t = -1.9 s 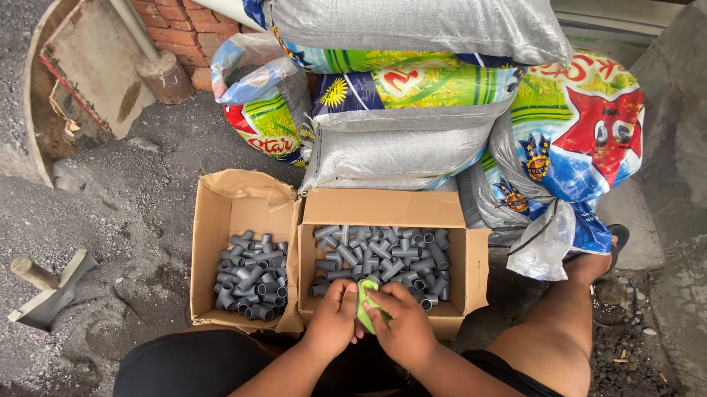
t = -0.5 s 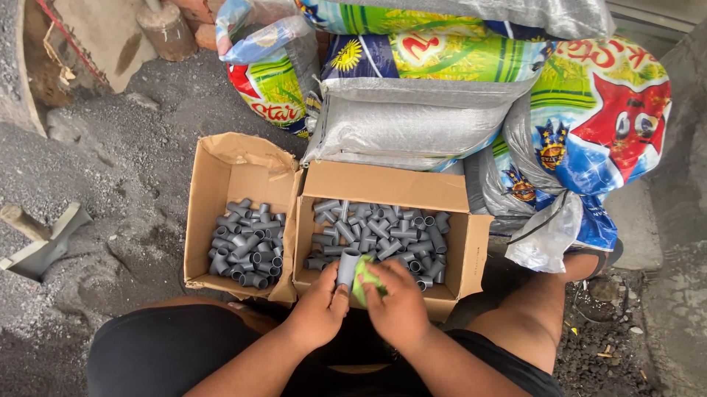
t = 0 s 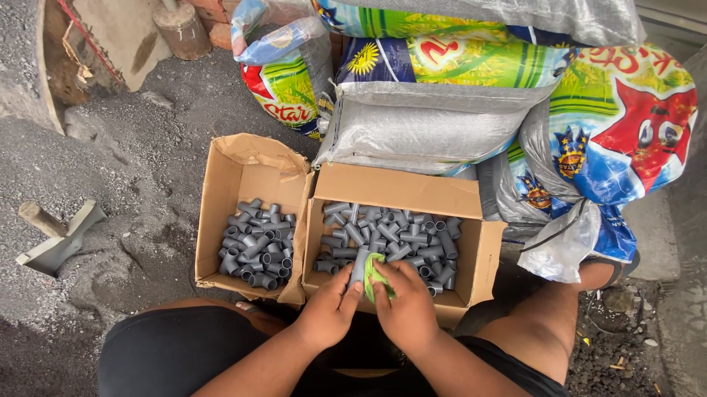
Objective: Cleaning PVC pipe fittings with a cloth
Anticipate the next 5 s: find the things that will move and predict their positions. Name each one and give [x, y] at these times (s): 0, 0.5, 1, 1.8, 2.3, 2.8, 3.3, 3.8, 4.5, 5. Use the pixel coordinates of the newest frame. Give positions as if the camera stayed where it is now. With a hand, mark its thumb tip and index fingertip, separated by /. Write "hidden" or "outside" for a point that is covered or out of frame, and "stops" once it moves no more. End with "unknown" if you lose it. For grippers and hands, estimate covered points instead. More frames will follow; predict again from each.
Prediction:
right hand: [376, 285]/[374, 262] [371, 293]/[368, 267] [382, 286]/[377, 264] [382, 284]/[378, 261] [372, 293]/[366, 270] [377, 286]/[376, 263] [383, 283]/[383, 257] [375, 293]/[370, 270] [360, 306]/[374, 263] [356, 311]/[370, 263]

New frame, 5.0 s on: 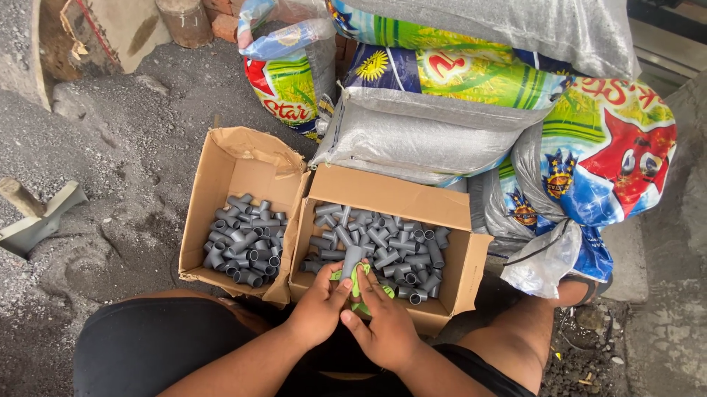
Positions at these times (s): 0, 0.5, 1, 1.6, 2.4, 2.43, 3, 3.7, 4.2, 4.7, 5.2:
green cloth: [363, 287] [362, 282] [371, 283] [375, 276] [374, 271] [374, 268] [376, 279] [363, 283] [369, 280] [374, 259] [377, 259]
grey PVC tee fitting: [351, 265] [351, 266] [344, 267] [342, 260] [359, 247] [360, 248] [363, 255] [351, 263] [354, 255] [363, 249] [367, 254]
left hand: [349, 283]/[350, 268] [347, 280]/[348, 270] [340, 282]/[344, 275] [339, 278]/[341, 268] [359, 261]/[357, 251] [360, 262]/[358, 252] [362, 272]/[360, 264] [348, 280]/[346, 267] [354, 272]/[352, 261] [360, 265]/[356, 251] [366, 270]/[362, 256]
right hand: [346, 312]/[362, 266] [350, 301]/[363, 258] [342, 317]/[350, 272] [341, 304]/[353, 260] [358, 287]/[370, 250] [361, 283]/[373, 246] [357, 306]/[373, 261] [348, 306]/[363, 261] [350, 305]/[365, 260] [363, 277]/[377, 241] [365, 285]/[384, 245]

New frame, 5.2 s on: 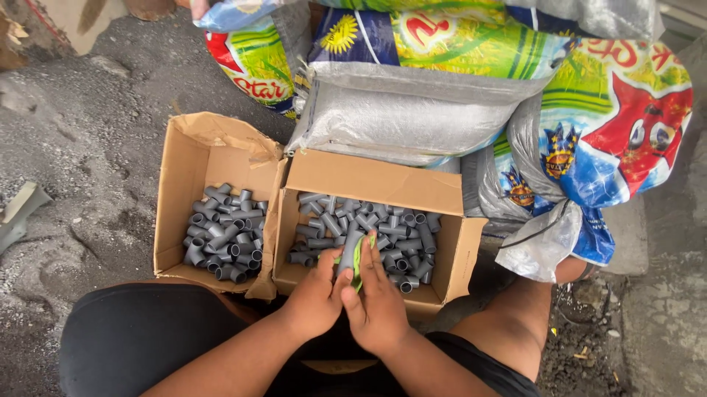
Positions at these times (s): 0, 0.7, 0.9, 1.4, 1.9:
green cloth: [359, 259] [368, 279] [365, 292] [363, 280] [351, 294]
grey PVC tee fitting: [350, 251] [356, 274] [355, 269] [349, 269] [342, 270]
left hand: [348, 270]/[345, 253] [353, 294]/[349, 271] [349, 291]/[348, 271] [344, 291]/[342, 261] [336, 289]/[337, 261]
right hand: [345, 289]/[367, 242] [357, 305]/[375, 254] [355, 316]/[372, 262] [348, 301]/[371, 254] [337, 309]/[358, 262]

